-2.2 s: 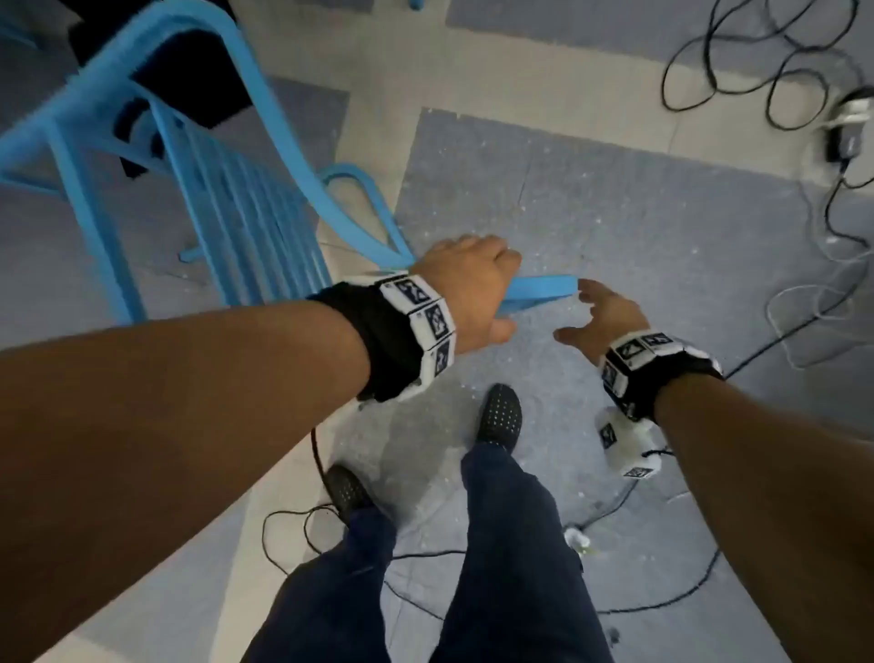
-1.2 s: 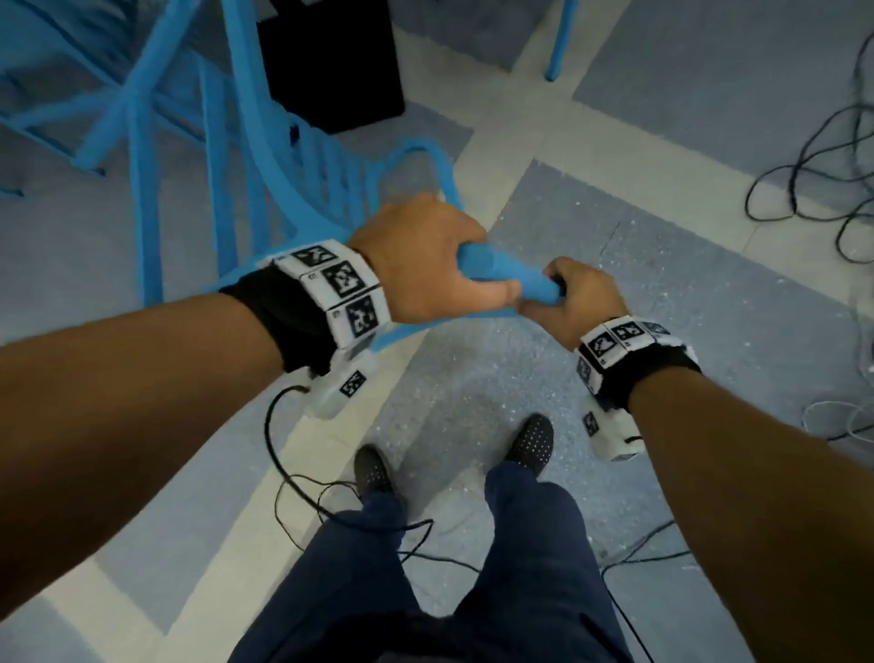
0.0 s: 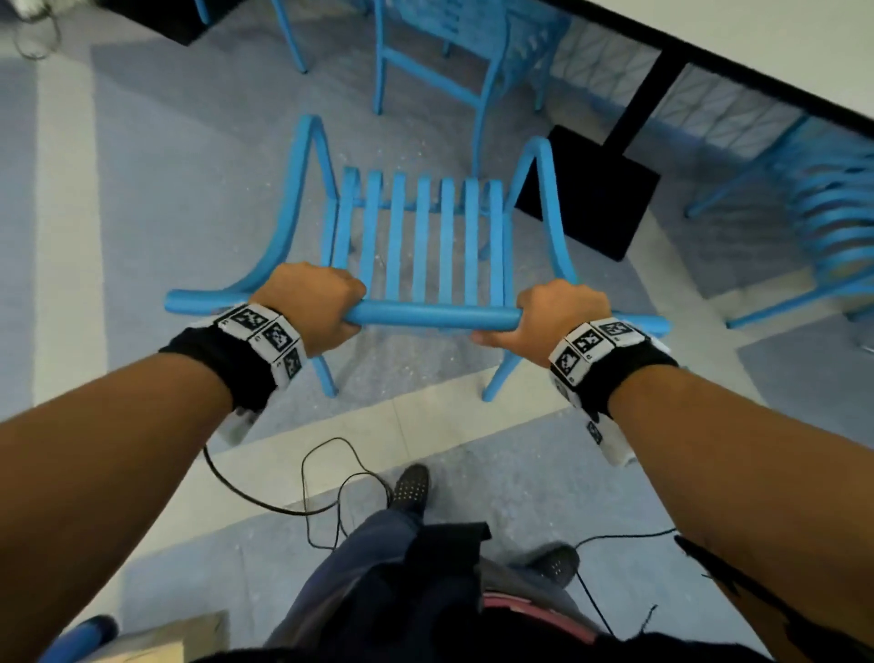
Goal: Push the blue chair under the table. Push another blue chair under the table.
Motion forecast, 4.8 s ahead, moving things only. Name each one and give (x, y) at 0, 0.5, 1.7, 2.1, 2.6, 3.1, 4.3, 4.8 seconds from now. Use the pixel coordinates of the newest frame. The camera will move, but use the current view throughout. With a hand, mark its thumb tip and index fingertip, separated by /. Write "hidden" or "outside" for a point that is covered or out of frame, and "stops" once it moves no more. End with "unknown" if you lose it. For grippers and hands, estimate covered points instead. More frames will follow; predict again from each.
blue slatted metal armchair: (421, 267) (489, 285) (577, 236) (591, 208) (589, 221) stops
left hand: (360, 320)/(347, 314) (454, 344)/(440, 331) (564, 211)/(561, 202) (577, 186)/(570, 174) (679, 266)/(678, 216) unknown
right hand: (469, 336)/(533, 336) (560, 379)/(619, 396) (668, 263)/(715, 286) (680, 224)/(724, 250) (706, 295)/(738, 249) unknown

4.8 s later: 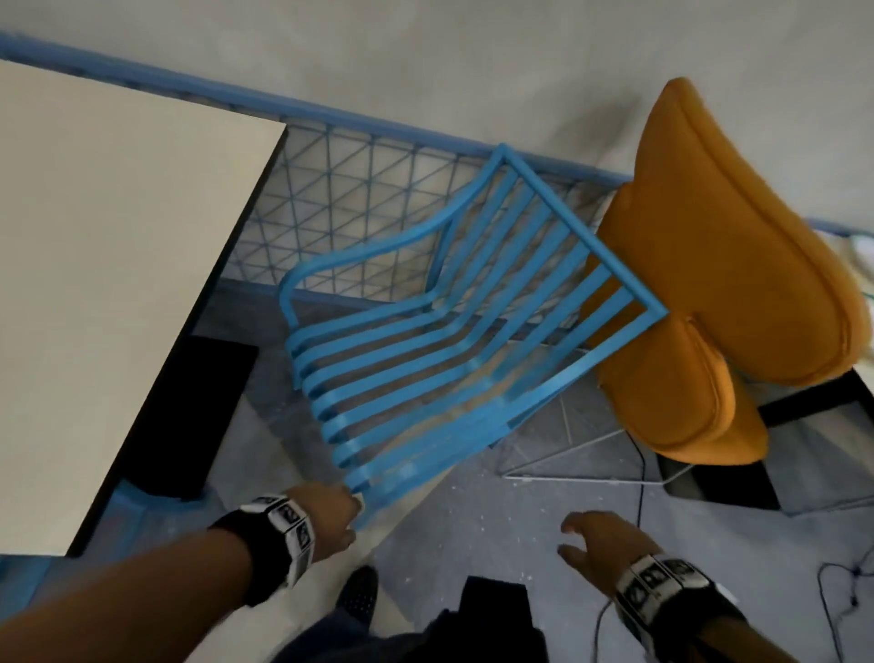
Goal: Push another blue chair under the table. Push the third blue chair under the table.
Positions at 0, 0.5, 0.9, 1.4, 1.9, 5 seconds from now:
blue slatted metal armchair: (451, 342) (465, 353) (459, 362) (434, 399) (413, 392) (266, 462)
left hand: (355, 530)/(352, 508) (470, 450)/(448, 429) (425, 458)/(418, 450) (300, 513)/(297, 497) (247, 489)/(248, 480) unknown
right hand: (555, 544)/(557, 525) (551, 401)/(544, 381) (537, 403)/(537, 402) (469, 489)/(468, 489) (413, 499)/(417, 489) unknown

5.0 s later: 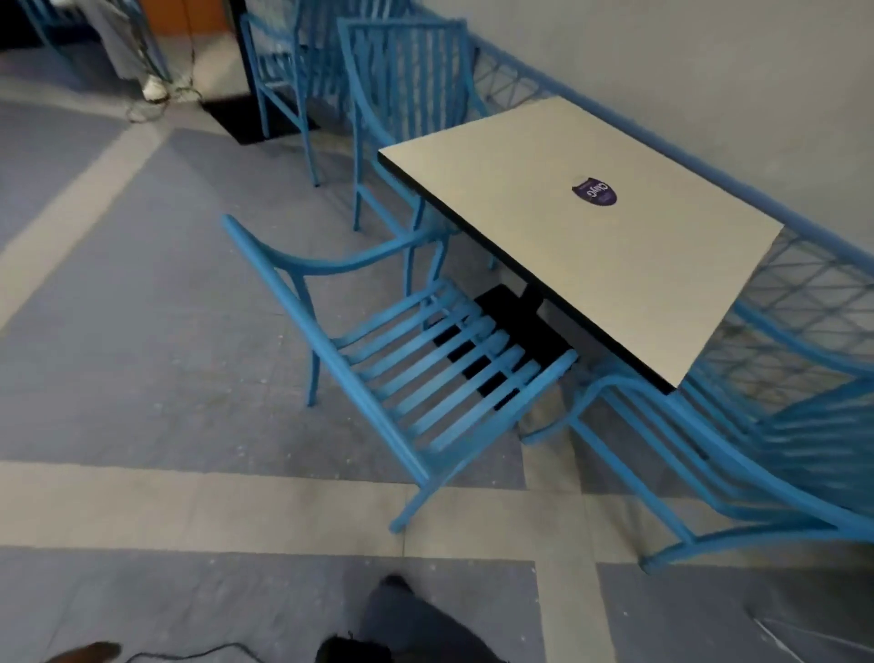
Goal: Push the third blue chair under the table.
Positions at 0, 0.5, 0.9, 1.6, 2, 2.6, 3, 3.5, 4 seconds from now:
blue slatted metal armchair: (417, 116) (417, 116) (417, 116) (417, 116) (417, 116) (417, 116) (400, 123) stops

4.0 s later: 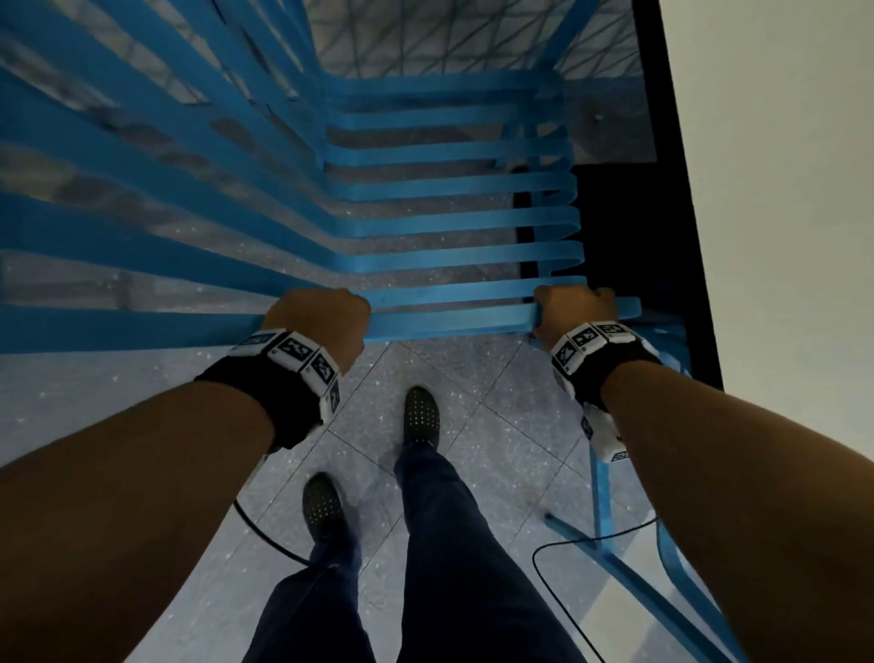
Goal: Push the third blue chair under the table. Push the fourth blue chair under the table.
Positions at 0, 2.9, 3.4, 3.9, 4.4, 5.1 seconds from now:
blue slatted metal armchair: (635, 561) (635, 561) outside (821, 541) (828, 566) (857, 510)
blue slatted metal armchair: (341, 205) (531, 365) stops

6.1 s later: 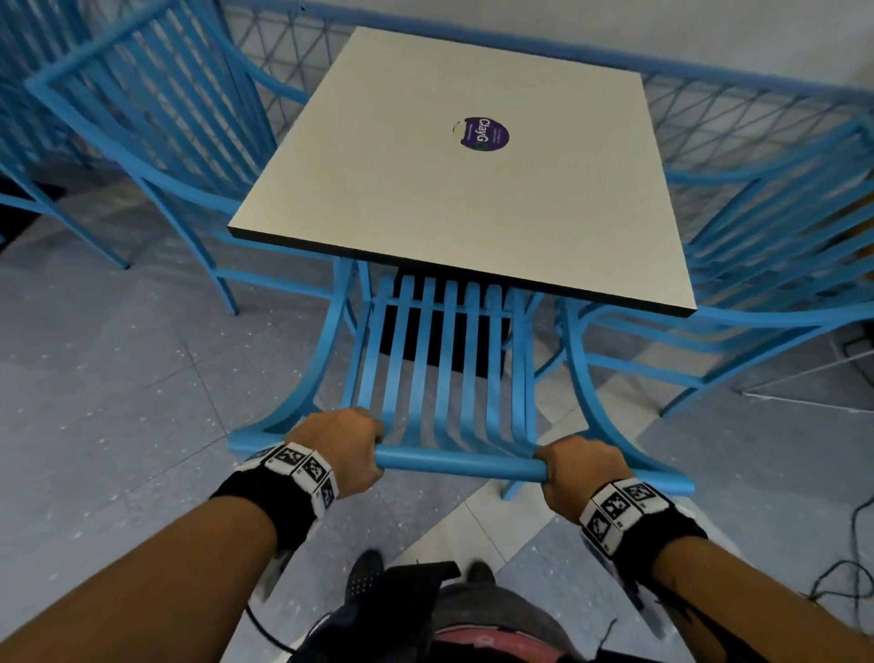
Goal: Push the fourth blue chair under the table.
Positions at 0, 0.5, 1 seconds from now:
blue slatted metal armchair: (440, 383) (425, 368) (429, 337)
left hand: (381, 468)/(378, 453) (340, 420)/(341, 408) (349, 368)/(347, 360)
right hand: (544, 478)/(538, 473) (498, 443)/(490, 444) (495, 393)/(491, 391)

